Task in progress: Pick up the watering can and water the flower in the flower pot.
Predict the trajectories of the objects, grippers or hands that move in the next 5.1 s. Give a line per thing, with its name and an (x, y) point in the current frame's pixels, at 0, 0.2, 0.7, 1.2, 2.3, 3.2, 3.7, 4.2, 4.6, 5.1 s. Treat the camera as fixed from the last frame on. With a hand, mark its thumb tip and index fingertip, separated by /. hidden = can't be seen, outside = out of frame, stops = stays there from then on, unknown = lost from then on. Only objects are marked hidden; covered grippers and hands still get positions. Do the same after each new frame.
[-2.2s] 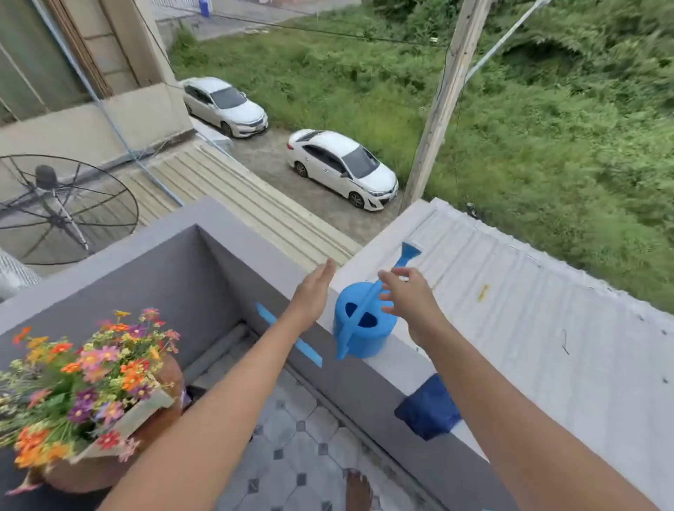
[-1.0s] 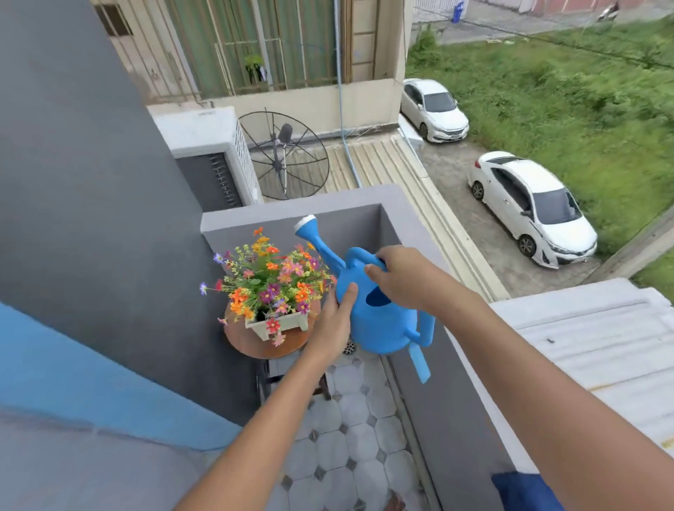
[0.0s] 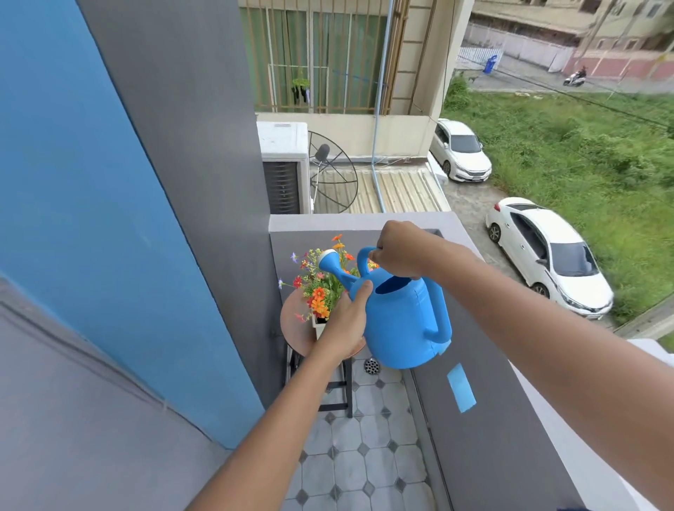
blue watering can: (398, 314) (404, 314) (448, 320) (437, 321) (440, 342) (472, 377) (454, 358) (451, 357) (561, 393) (616, 408)
left hand: (369, 284)/(385, 293) (373, 281)/(391, 290) (423, 279)/(434, 296) (414, 280)/(425, 301) (417, 298)/(418, 315) (447, 329)/(439, 343) (433, 312)/(426, 327) (452, 320)/(442, 319) (573, 374)/(555, 366) (609, 393)/(599, 389)
right hand: (383, 250)/(396, 257) (385, 247)/(399, 255) (431, 253)/(443, 262) (424, 253)/(428, 264) (421, 272)/(432, 287) (451, 299)/(469, 312) (440, 285)/(449, 299) (478, 318)/(477, 335) (612, 384)/(587, 393) (640, 401)/(623, 397)

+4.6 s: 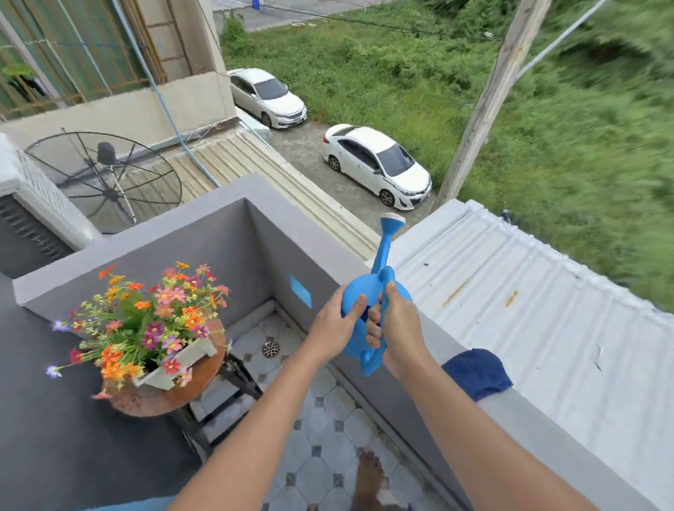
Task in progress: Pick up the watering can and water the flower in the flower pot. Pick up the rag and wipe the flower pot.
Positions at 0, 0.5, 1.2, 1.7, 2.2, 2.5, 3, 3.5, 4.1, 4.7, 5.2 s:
blue watering can: (368, 312) (415, 291) (408, 299) stops
white flower pot with colorful flowers: (151, 335) (151, 335) (151, 335) (151, 335) (151, 335) (151, 335) (161, 336) (154, 338) (151, 297) (138, 271) (124, 262)
dark blue rag: (478, 373) (478, 373) (468, 371) (403, 373) (259, 385) (237, 383) (267, 343) (252, 314) (203, 243) (196, 209) (205, 270)
left hand: (365, 293)/(359, 289) (408, 281)/(404, 280) (403, 281)/(396, 273) (386, 337)/(379, 331) (266, 380)/(269, 389) (240, 367)/(247, 378) (197, 341)/(207, 336) (197, 353)/(191, 342) (160, 323)/(177, 315) (156, 294)/(169, 293) (147, 281)/(156, 278)
right hand: (391, 286)/(378, 304) (422, 279)/(410, 284) (458, 392)/(455, 361) (419, 378)/(412, 363) (267, 405)/(269, 352) (246, 385)/(247, 382) (273, 343)/(280, 337) (255, 314)/(259, 307) (194, 259)/(197, 254) (194, 228)/(189, 227) (212, 289)/(196, 267)

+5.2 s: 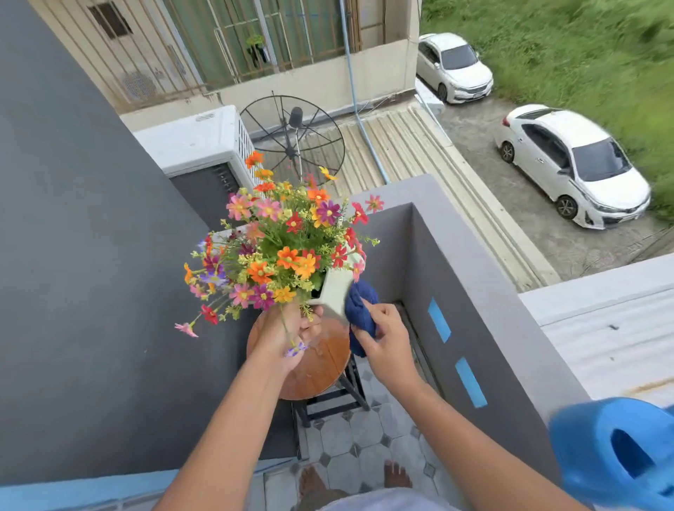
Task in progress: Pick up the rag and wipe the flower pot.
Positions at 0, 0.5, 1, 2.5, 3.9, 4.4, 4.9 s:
white flower pot with colorful flowers: (286, 256) (305, 255) (304, 258) (303, 236) (317, 231) (332, 238) (352, 244)
dark blue rag: (360, 313) (386, 241) (374, 252) (369, 284) (407, 225) (425, 247) (423, 269)
left hand: (301, 298)/(310, 299) (316, 300)/(331, 299) (319, 298)/(332, 302) (319, 287)/(335, 284) (307, 277)/(315, 292) (303, 287)/(294, 295) (309, 275)/(303, 279)
right hand: (359, 327)/(351, 300) (379, 259)/(377, 259) (374, 258)/(371, 252) (365, 289)/(361, 280) (403, 226)/(398, 229) (407, 233)/(411, 245) (400, 250)/(416, 258)

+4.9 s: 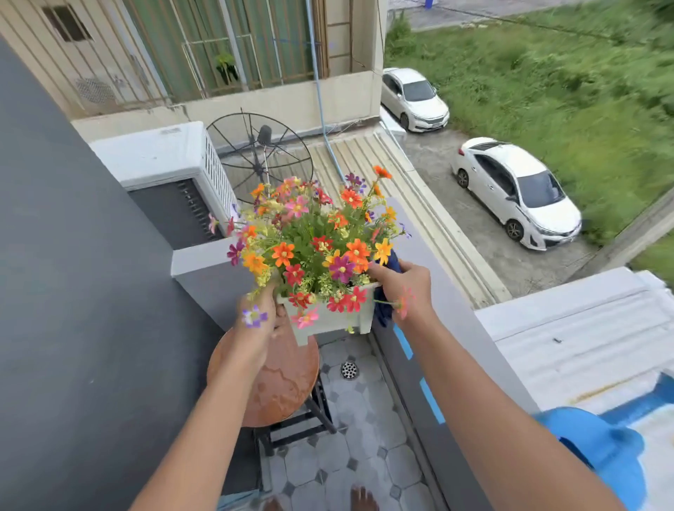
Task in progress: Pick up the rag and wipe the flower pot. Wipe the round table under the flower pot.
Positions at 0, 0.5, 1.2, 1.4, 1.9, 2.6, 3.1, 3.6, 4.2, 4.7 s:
white flower pot with colorful flowers: (319, 263) (305, 257) (282, 242) (267, 236) (269, 252) (253, 271) (198, 263) (176, 255) (171, 257) (167, 256)
dark blue rag: (386, 290) (361, 301) (370, 270) (339, 290) (363, 234) (350, 287) (294, 345) (251, 397) (276, 353) (257, 325)
left hand: (275, 296)/(270, 300) (313, 303)/(323, 313) (286, 299)/(292, 317) (275, 292)/(281, 304) (269, 310)/(265, 315) (229, 328)/(229, 327) (208, 310)/(209, 312) (183, 298)/(185, 299) (173, 294)/(177, 293) (168, 287)/(173, 285)
right hand: (366, 271)/(380, 279) (345, 304)/(365, 312) (361, 267)/(366, 268) (332, 297)/(330, 289) (359, 229)/(354, 243) (340, 288)/(330, 286) (295, 347)/(291, 341) (266, 424)/(248, 412) (277, 378)/(268, 363) (264, 344)/(254, 336)

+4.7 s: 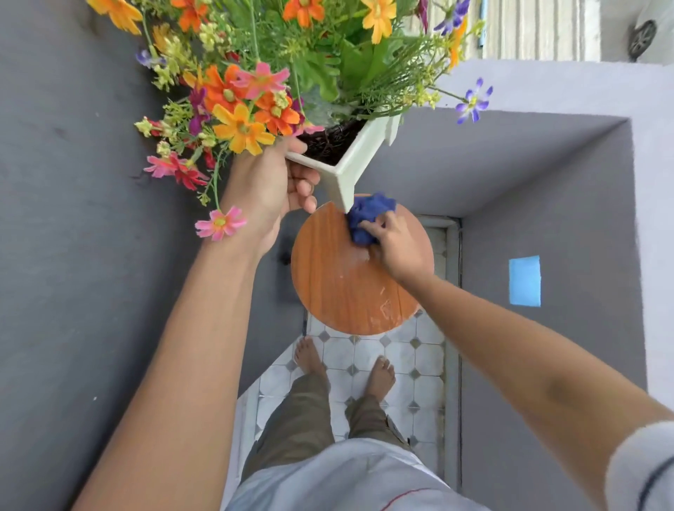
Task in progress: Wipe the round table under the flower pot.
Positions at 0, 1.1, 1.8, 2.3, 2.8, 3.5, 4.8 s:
white flower pot with colorful flowers: (305, 84) (317, 95) (328, 110) (345, 116) (355, 112) (376, 102) (361, 116)
dark blue rag: (370, 217) (354, 216) (401, 221) (374, 267) (361, 320) (357, 315) (338, 300)
left hand: (294, 150)/(307, 153) (312, 146)/(323, 157) (325, 169)/(336, 179) (346, 180)/(355, 190) (358, 187)/(370, 199) (373, 190)/(389, 202) (362, 193)/(377, 199)
right hand: (373, 245)/(361, 228) (350, 244)/(340, 225) (389, 256)/(386, 230) (384, 294)/(375, 278) (372, 353)/(356, 336) (370, 341)/(355, 328) (352, 332)/(332, 318)

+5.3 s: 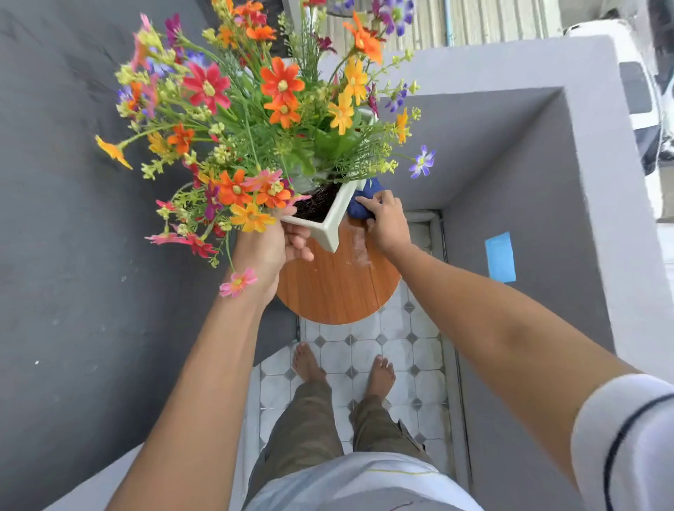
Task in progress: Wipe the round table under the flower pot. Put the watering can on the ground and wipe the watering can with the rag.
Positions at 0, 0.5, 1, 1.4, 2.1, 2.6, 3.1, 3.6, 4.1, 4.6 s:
blue watering can: outside outside outside outside (662, 429) (595, 366) (503, 311) (406, 295) (392, 294) (394, 305)
white flower pot with colorful flowers: (279, 142) (306, 198) (325, 238) (331, 242) (331, 242) (331, 242) (331, 242) (331, 242) hidden hidden
dark blue rag: (364, 199) (390, 290) (441, 295) (455, 317) outside outside outside (512, 324) (441, 317) (428, 310)
right hand: (374, 221)/(360, 202) (397, 318)/(386, 301) (447, 308)/(445, 288) (463, 328)/(454, 315) unknown

